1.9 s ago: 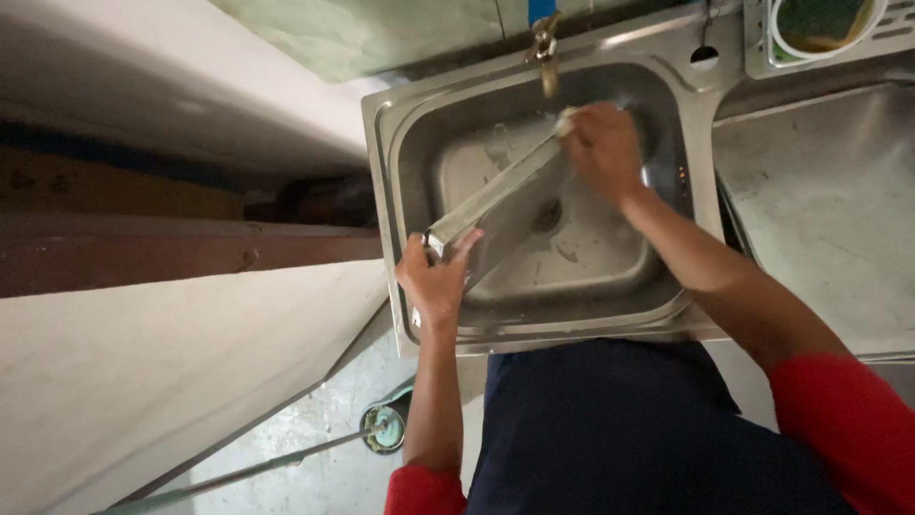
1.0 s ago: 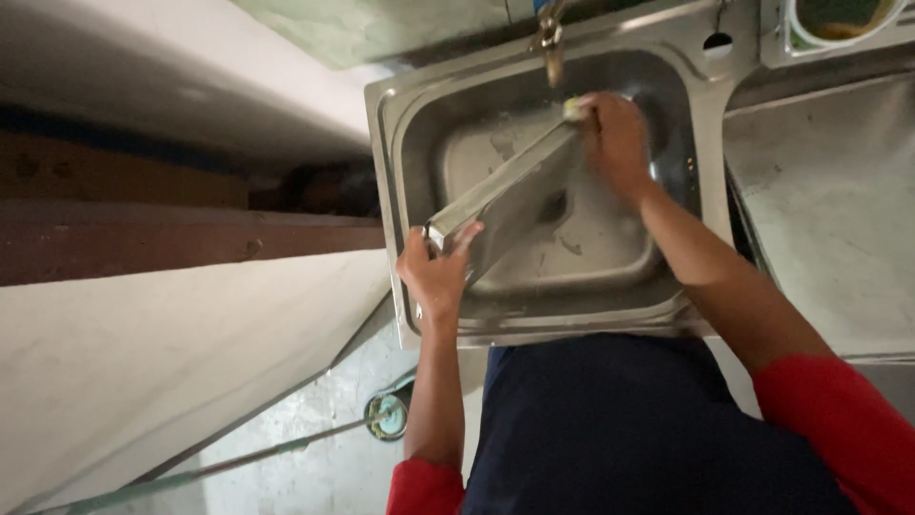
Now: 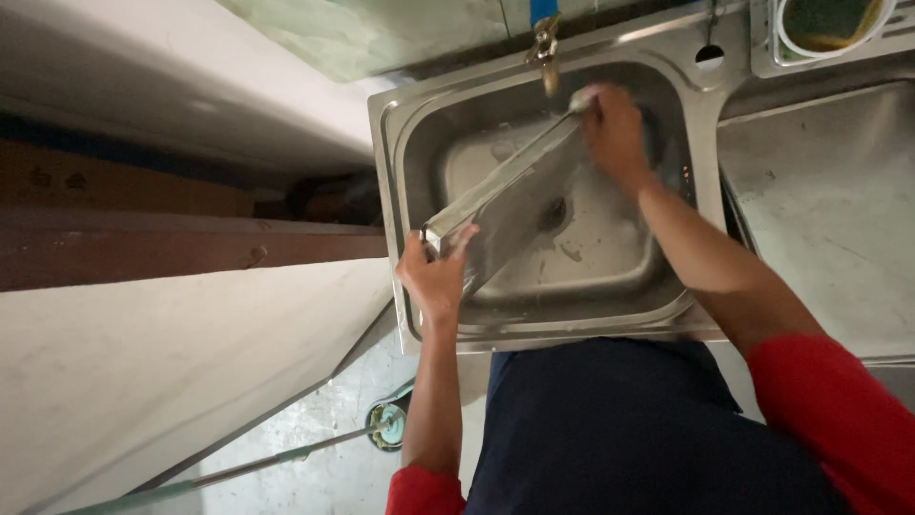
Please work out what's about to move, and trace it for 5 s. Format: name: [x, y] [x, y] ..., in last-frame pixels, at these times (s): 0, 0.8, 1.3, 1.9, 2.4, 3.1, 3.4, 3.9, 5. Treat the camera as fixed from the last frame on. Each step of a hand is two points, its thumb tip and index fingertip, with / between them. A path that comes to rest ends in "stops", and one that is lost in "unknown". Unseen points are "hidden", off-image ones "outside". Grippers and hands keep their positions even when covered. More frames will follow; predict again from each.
rectangular metal tray: [512, 192] [507, 196] [499, 197] [527, 181] [539, 169] [540, 202] [555, 203] [570, 209] [564, 214]
yellow sponge: [583, 100] [517, 159] [501, 167] [448, 209] [466, 193] [628, 105] [695, 91] [683, 97] [651, 148]
left hand: [474, 225]/[442, 254] [478, 228]/[438, 253] [484, 226]/[443, 251] [472, 229]/[446, 249] [484, 232]/[446, 247] [492, 261]/[453, 269] [469, 274]/[440, 262] [497, 280]/[472, 270] [555, 241]/[537, 234]
right hand: [588, 111]/[581, 96] [519, 170]/[516, 165] [499, 196]/[498, 179] [457, 275]/[446, 237] [471, 250]/[470, 221] [638, 104]/[633, 114] [694, 80]/[696, 83] [660, 97]/[677, 92] [657, 169]/[658, 152]

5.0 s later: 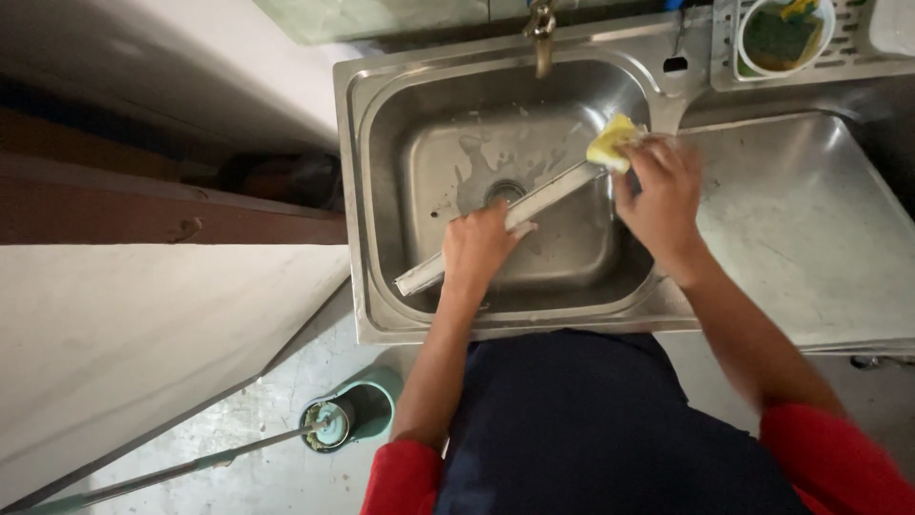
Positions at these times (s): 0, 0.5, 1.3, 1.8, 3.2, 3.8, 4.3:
rectangular metal tray: [529, 206] [525, 209] [520, 207] [519, 213] [519, 208] [557, 156] [515, 166]
yellow sponge: [613, 145] [589, 143] [534, 167] [516, 178] [696, 87] [670, 163] [603, 138]
left hand: [519, 233]/[500, 225] [513, 236]/[498, 225] [511, 229]/[494, 221] [504, 232]/[491, 217] [515, 230]/[495, 220] [555, 195]/[547, 175] [558, 182]/[539, 160]
right hand: [617, 166]/[620, 150] [607, 164]/[609, 158] [552, 186]/[543, 187] [535, 202]/[523, 194] [698, 116]/[708, 99] [693, 152]/[679, 149] [597, 127]/[616, 117]

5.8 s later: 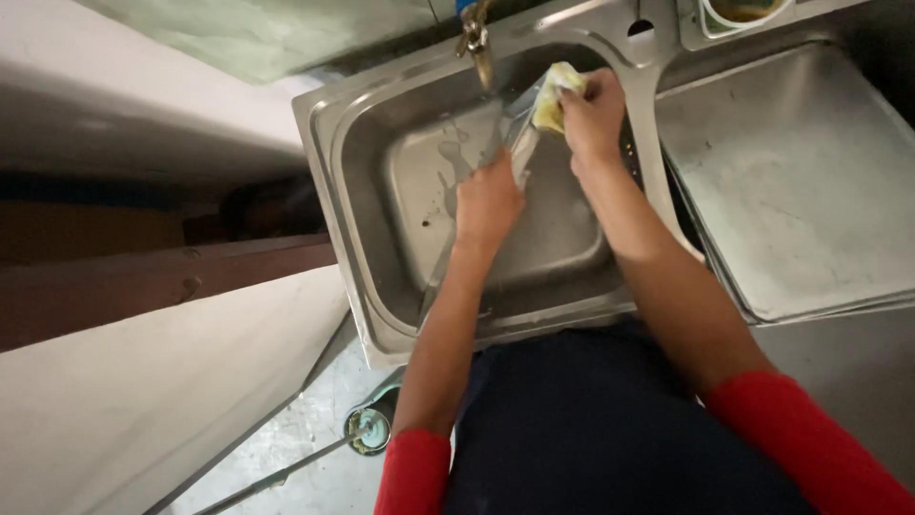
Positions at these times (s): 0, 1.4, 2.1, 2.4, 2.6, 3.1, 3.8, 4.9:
yellow sponge: [558, 97] [549, 100] [547, 99] [545, 105] [545, 122] [543, 102] [535, 132] [538, 118]
left hand: [507, 187]/[504, 169] [510, 177]/[493, 162] [508, 186]/[493, 162] [502, 188]/[494, 157] [512, 186]/[505, 167] [497, 190]/[495, 169] [512, 189]/[501, 165] [500, 184]/[493, 154]
right hand: [569, 96]/[576, 91] [560, 93]/[566, 92] [555, 93]/[563, 92] [554, 103]/[563, 97] [549, 113]/[559, 115] [550, 97]/[559, 96] [538, 128]/[551, 129] [542, 109]/[541, 100]

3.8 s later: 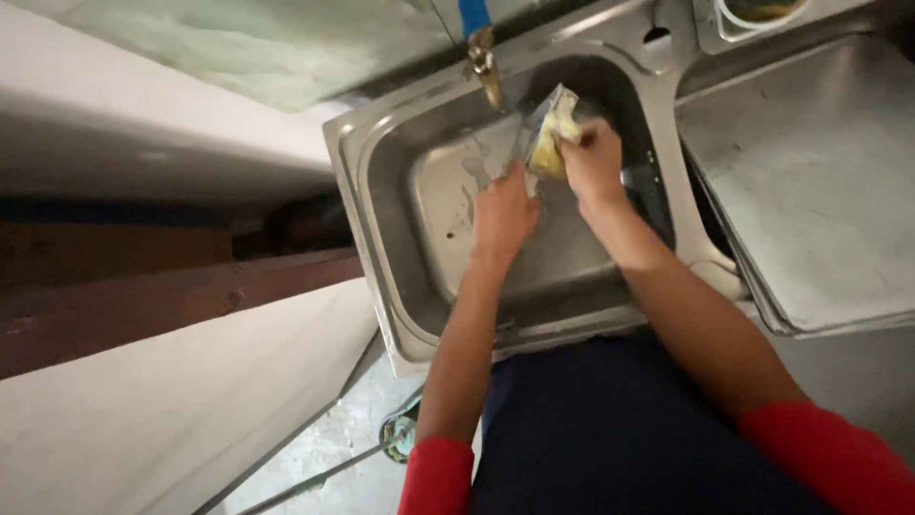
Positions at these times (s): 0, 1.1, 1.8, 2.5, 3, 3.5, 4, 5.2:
rectangular metal tray: [523, 154] [527, 160] [522, 161] [528, 155] [526, 153] [524, 155] [522, 162] [543, 165]
yellow sponge: [555, 143] [557, 130] [550, 131] [566, 125] [572, 166] [567, 104] [548, 107] [682, 115]
left hand: [533, 200]/[521, 177] [520, 195]/[513, 166] [524, 196]/[510, 176] [527, 197]/[518, 177] [522, 194]/[510, 178] [528, 193]/[515, 178] [517, 190]/[500, 160] [496, 238]/[471, 239]
right hand: [558, 139]/[570, 140] [559, 120]/[559, 112] [556, 124]/[559, 115] [573, 112]/[584, 114] [570, 146]/[581, 146] [561, 92]/[578, 87] [561, 104]/[570, 98] [676, 137]/[681, 109]

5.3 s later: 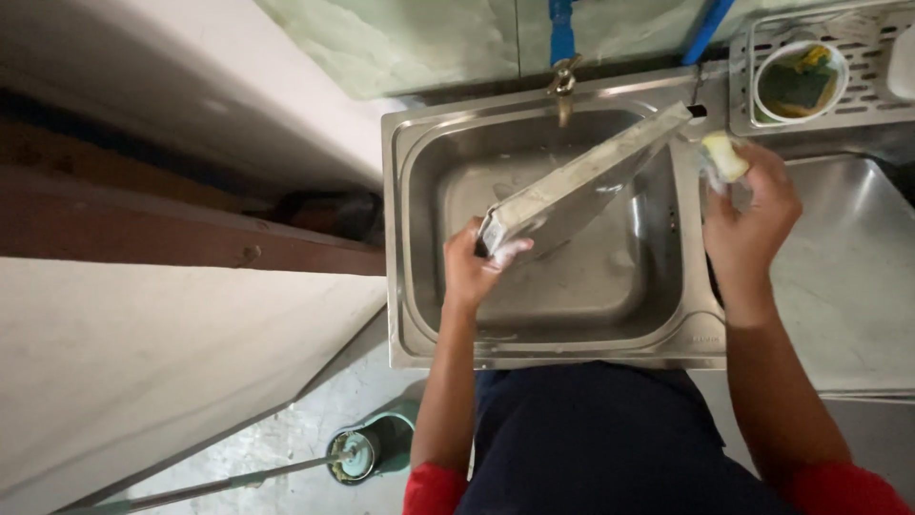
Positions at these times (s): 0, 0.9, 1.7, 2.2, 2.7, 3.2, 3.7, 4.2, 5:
rectangular metal tray: [583, 186] [537, 201] [565, 175] [576, 166] [573, 166] [576, 169] [590, 189] [636, 157] [603, 182]
yellow sponge: [722, 157] [536, 209] [634, 102] [616, 125] [615, 125] [629, 115] [614, 138] [610, 187] [633, 164]
left hand: [529, 243]/[499, 239] [517, 263]/[497, 271] [530, 244]/[502, 256] [550, 226]/[527, 231] [548, 230]/[530, 228] [545, 231]/[533, 215] [565, 238]/[545, 233] [584, 239]/[576, 219] [571, 241]/[557, 224]
right hand: [713, 174]/[727, 150] [537, 237]/[540, 222] [634, 111]/[637, 121] [622, 150]/[623, 148] [613, 154]/[619, 155] [639, 142]/[629, 117] [611, 161]/[628, 154] [625, 196]/[624, 183] [627, 189]/[646, 177]

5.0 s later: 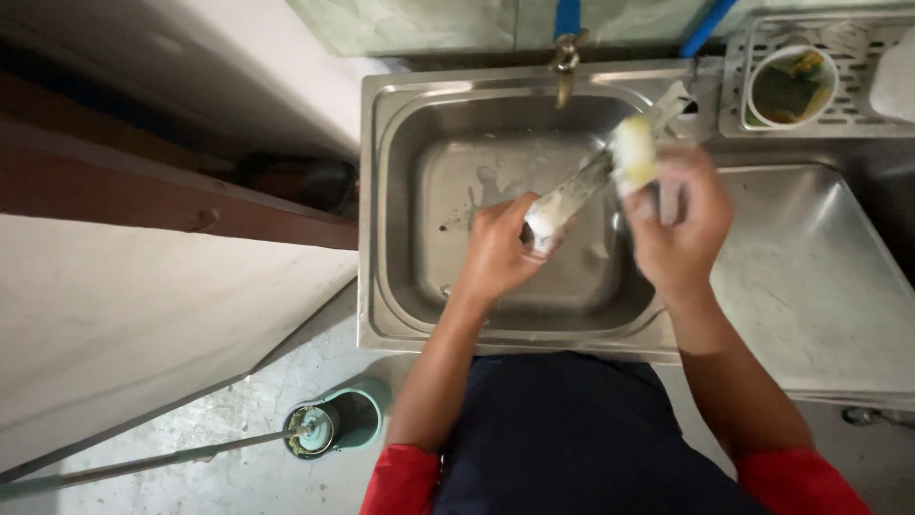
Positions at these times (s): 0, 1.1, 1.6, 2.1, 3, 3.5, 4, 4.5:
rectangular metal tray: [600, 169] [597, 149] [592, 161] [584, 146] [580, 148] [577, 133] [600, 134] [599, 131]
yellow sponge: [635, 153] [579, 181] [604, 148] [601, 135] [612, 106] [566, 151] [562, 186] [559, 179]
left hand: [561, 229]/[548, 210] [551, 220]/[542, 207] [567, 215]/[556, 196] [561, 214]/[548, 193] [554, 214]/[541, 194] [551, 209]/[535, 185] [549, 221]/[543, 191] [550, 215]/[536, 184]
right hand: [626, 179]/[646, 168] [584, 220]/[581, 180] [596, 179]/[609, 161] [590, 160]/[606, 167] [606, 117]/[609, 122] [548, 171]/[571, 187] [543, 218]/[566, 219] [555, 202]/[574, 198]

